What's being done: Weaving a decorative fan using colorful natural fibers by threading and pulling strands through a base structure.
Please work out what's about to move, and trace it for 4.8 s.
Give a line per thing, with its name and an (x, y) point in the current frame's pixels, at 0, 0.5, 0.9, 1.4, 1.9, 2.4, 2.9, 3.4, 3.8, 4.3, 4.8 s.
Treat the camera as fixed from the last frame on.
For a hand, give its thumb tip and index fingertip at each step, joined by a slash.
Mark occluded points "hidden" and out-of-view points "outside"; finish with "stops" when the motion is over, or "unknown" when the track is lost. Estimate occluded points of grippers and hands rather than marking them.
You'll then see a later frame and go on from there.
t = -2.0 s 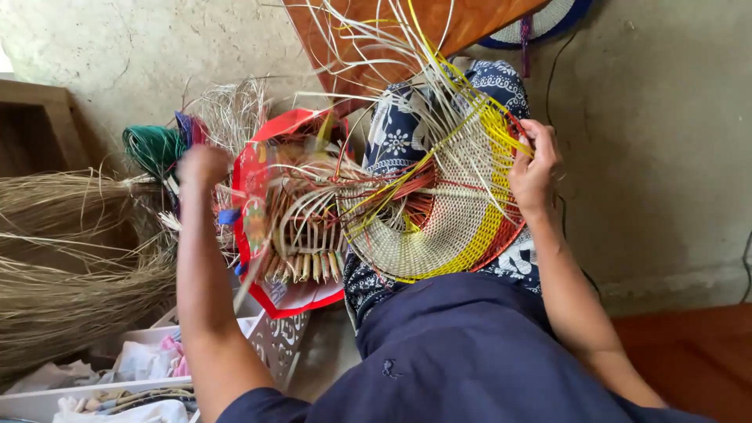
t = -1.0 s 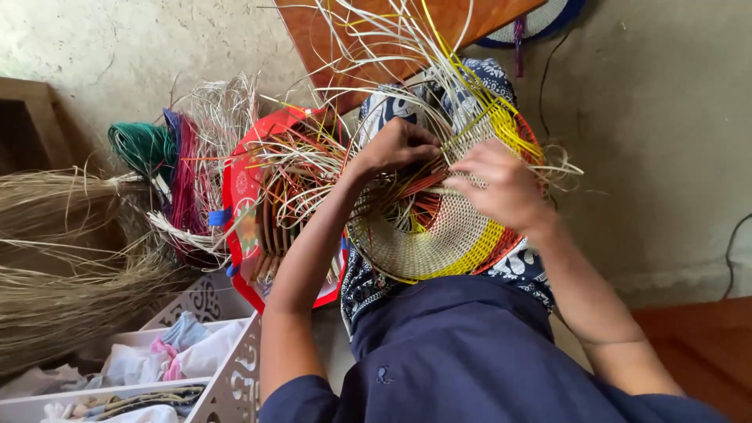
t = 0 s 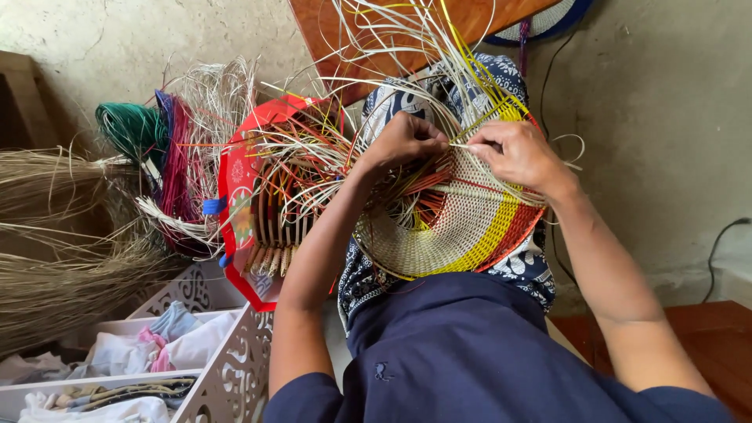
left hand: (445, 150)/(444, 146) (445, 149)/(443, 147) (444, 138)/(446, 135) (452, 138)/(447, 136) (452, 144)/(451, 134) (445, 143)/(444, 138) (450, 142)/(448, 141) (452, 136)/(447, 135) (448, 129)/(446, 134) (453, 139)/(447, 140) (453, 140)/(447, 143)
right hand: (473, 149)/(473, 153) (445, 126)/(436, 134) (446, 138)/(450, 135) (430, 173)/(439, 173) (461, 163)/(470, 165) (462, 159)/(473, 154) (467, 152)/(464, 156) (448, 135)/(442, 121) (448, 132)/(456, 136) (462, 156)/(468, 145) (459, 115)/(454, 124)

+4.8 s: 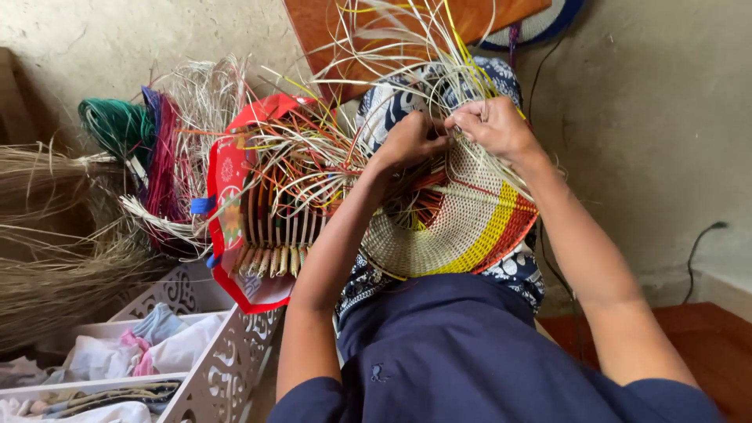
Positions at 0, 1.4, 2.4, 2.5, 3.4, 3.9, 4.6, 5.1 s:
left hand: (450, 143)/(444, 145) (458, 142)/(449, 141) (463, 132)/(454, 133) (460, 129)/(452, 133) (457, 136)/(450, 134) (457, 134)/(456, 129) (459, 139)/(455, 139) (464, 134)/(463, 127)
right hand: (458, 118)/(453, 127) (461, 126)/(460, 141) (460, 123)/(506, 57) (454, 135)/(495, 109) (469, 142)/(491, 146) (472, 100)/(478, 63) (468, 128)/(474, 141) (464, 111)/(467, 81)

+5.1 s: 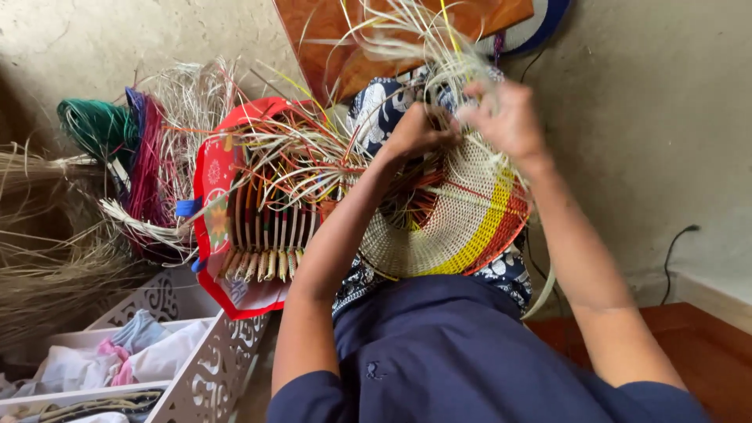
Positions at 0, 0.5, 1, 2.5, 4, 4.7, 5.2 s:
left hand: (460, 139)/(459, 132) (464, 139)/(459, 138) (461, 141)/(458, 136) (462, 137)/(461, 133) (481, 140)/(463, 141) (474, 142)/(468, 141) (474, 144)/(469, 148)
right hand: (463, 116)/(465, 88) (475, 140)/(491, 153) (463, 111)/(473, 114) (459, 142)/(466, 134) (476, 157)/(494, 163) (485, 104)/(488, 102) (503, 112)/(522, 135)

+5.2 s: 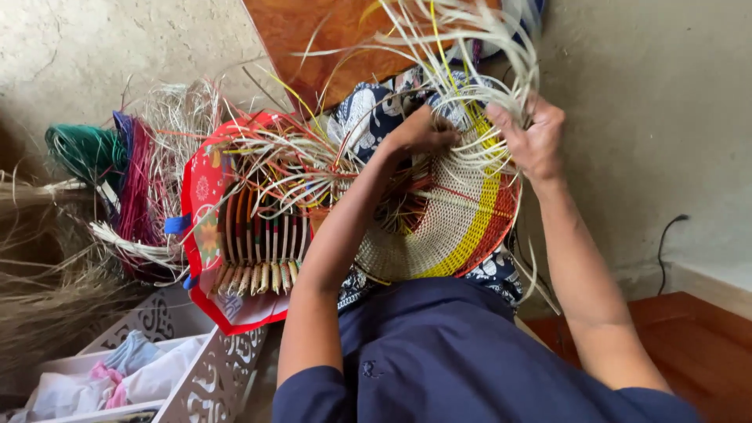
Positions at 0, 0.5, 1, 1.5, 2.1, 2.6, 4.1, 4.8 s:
left hand: (459, 142)/(455, 147) (467, 137)/(450, 126) (465, 137)/(455, 142) (484, 138)/(473, 133) (468, 148)/(462, 140) (449, 120)/(443, 128) (458, 138)/(451, 127) (456, 132)/(451, 124)
right hand: (483, 108)/(503, 129) (453, 139)/(463, 136) (458, 144)/(466, 141) (480, 159)/(501, 156) (463, 107)/(473, 105) (449, 140)/(463, 138) (462, 150)/(484, 153) (449, 120)/(465, 116)

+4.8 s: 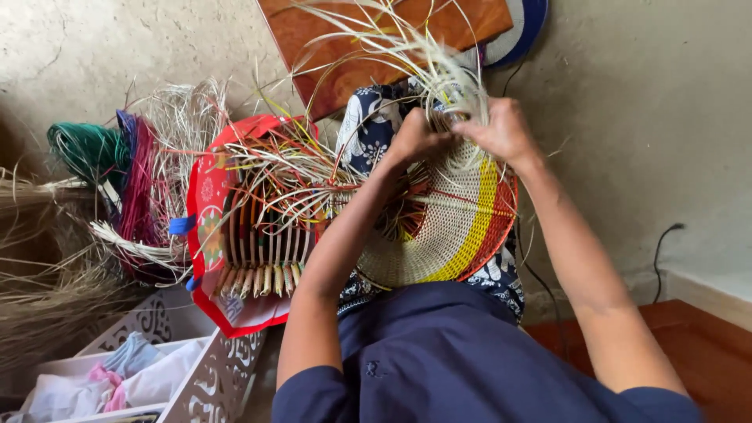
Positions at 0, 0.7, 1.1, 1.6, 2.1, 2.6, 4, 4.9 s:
right hand: (452, 131)/(468, 127) (469, 143)/(483, 147) (468, 139)/(481, 147) (448, 135)/(469, 133) (454, 163)/(464, 153) (473, 150)/(496, 157) (451, 134)/(468, 124) (452, 121)/(465, 120)

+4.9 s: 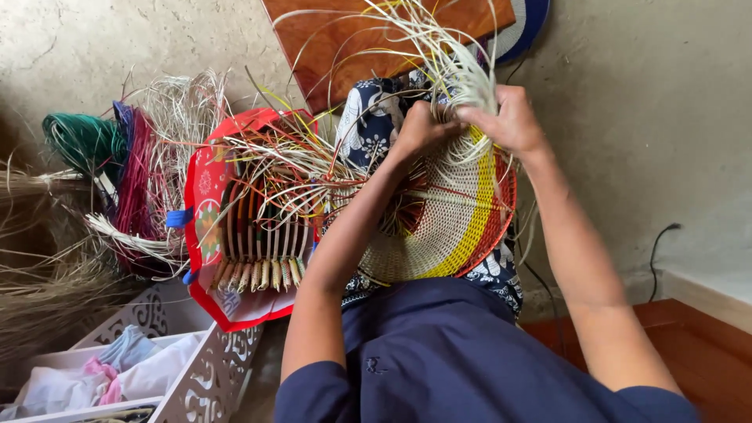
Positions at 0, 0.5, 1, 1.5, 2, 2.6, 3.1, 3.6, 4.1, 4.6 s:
right hand: (456, 115)/(469, 115) (454, 152)/(465, 154) (473, 114)/(483, 118) (459, 132)/(467, 119) (485, 134)/(508, 140) (461, 122)/(470, 116) (466, 115)/(471, 103) (488, 125)/(508, 139) (473, 106)/(476, 110) (490, 136)/(512, 132)

